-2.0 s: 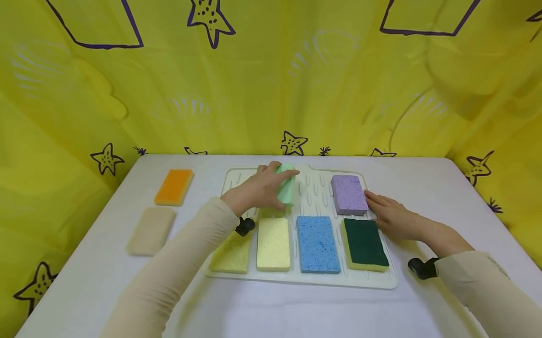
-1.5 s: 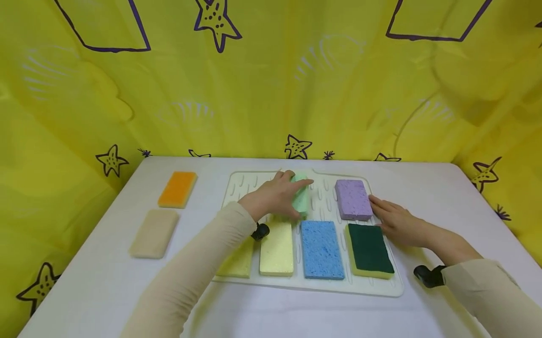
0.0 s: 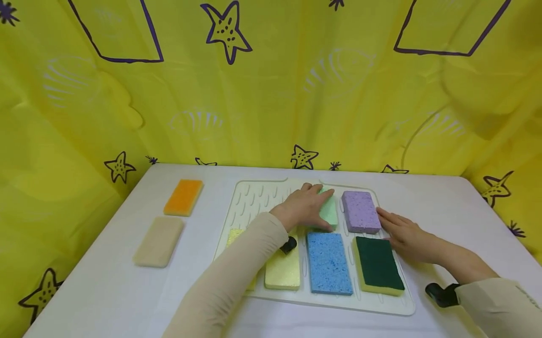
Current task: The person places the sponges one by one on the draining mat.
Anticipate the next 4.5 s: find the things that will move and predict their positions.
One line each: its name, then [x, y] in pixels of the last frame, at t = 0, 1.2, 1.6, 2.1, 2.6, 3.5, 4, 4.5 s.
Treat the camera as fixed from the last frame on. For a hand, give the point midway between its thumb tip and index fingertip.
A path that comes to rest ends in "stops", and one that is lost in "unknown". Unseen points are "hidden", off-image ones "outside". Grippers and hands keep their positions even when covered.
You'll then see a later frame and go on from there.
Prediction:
left hand: [338, 210] [332, 211] [332, 215] [326, 210] [300, 201] [264, 194] [240, 191] [217, 189]

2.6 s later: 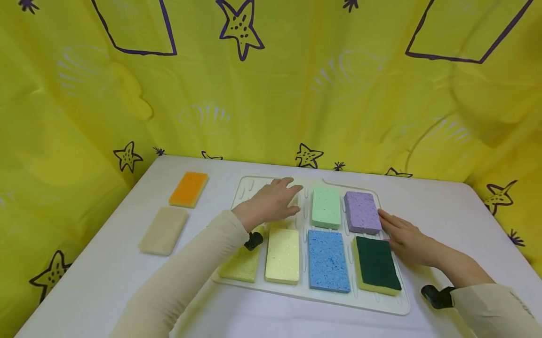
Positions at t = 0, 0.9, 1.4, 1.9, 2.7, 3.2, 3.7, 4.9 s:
orange sponge: [189, 189] [189, 189] [189, 189] [189, 189] [193, 185] [194, 185] [194, 185] [216, 180]
left hand: [304, 199] [269, 190] [245, 186] [223, 184] [207, 184] [205, 185] [205, 185] [228, 178]

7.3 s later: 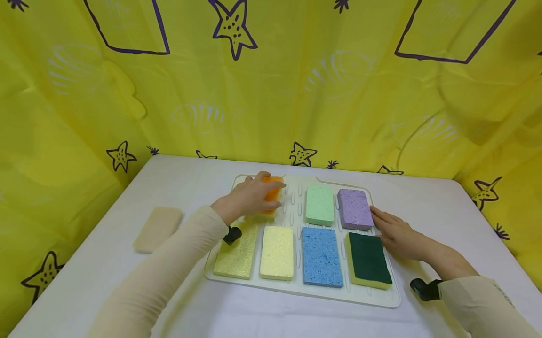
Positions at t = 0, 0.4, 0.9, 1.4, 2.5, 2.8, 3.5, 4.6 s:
orange sponge: [270, 193] [279, 196] [283, 201] stops
left hand: [287, 195] [296, 197] [301, 203] [302, 202] [270, 193] [259, 195] [233, 202] [199, 225]

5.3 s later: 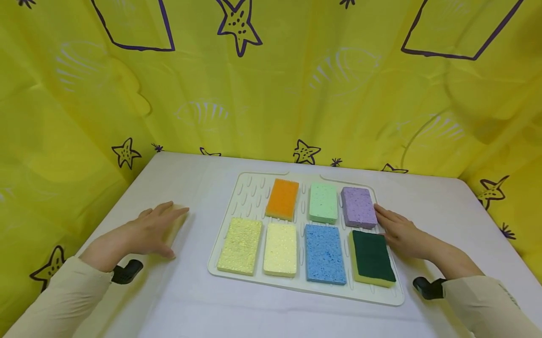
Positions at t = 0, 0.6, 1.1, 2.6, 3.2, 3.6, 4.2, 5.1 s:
beige sponge: [172, 230] [172, 230] [168, 229] [176, 219] [192, 210] [201, 206] [218, 203] hidden
left hand: [184, 234] [181, 230] [183, 228] [191, 215] [205, 205] [214, 204] [228, 205] unknown

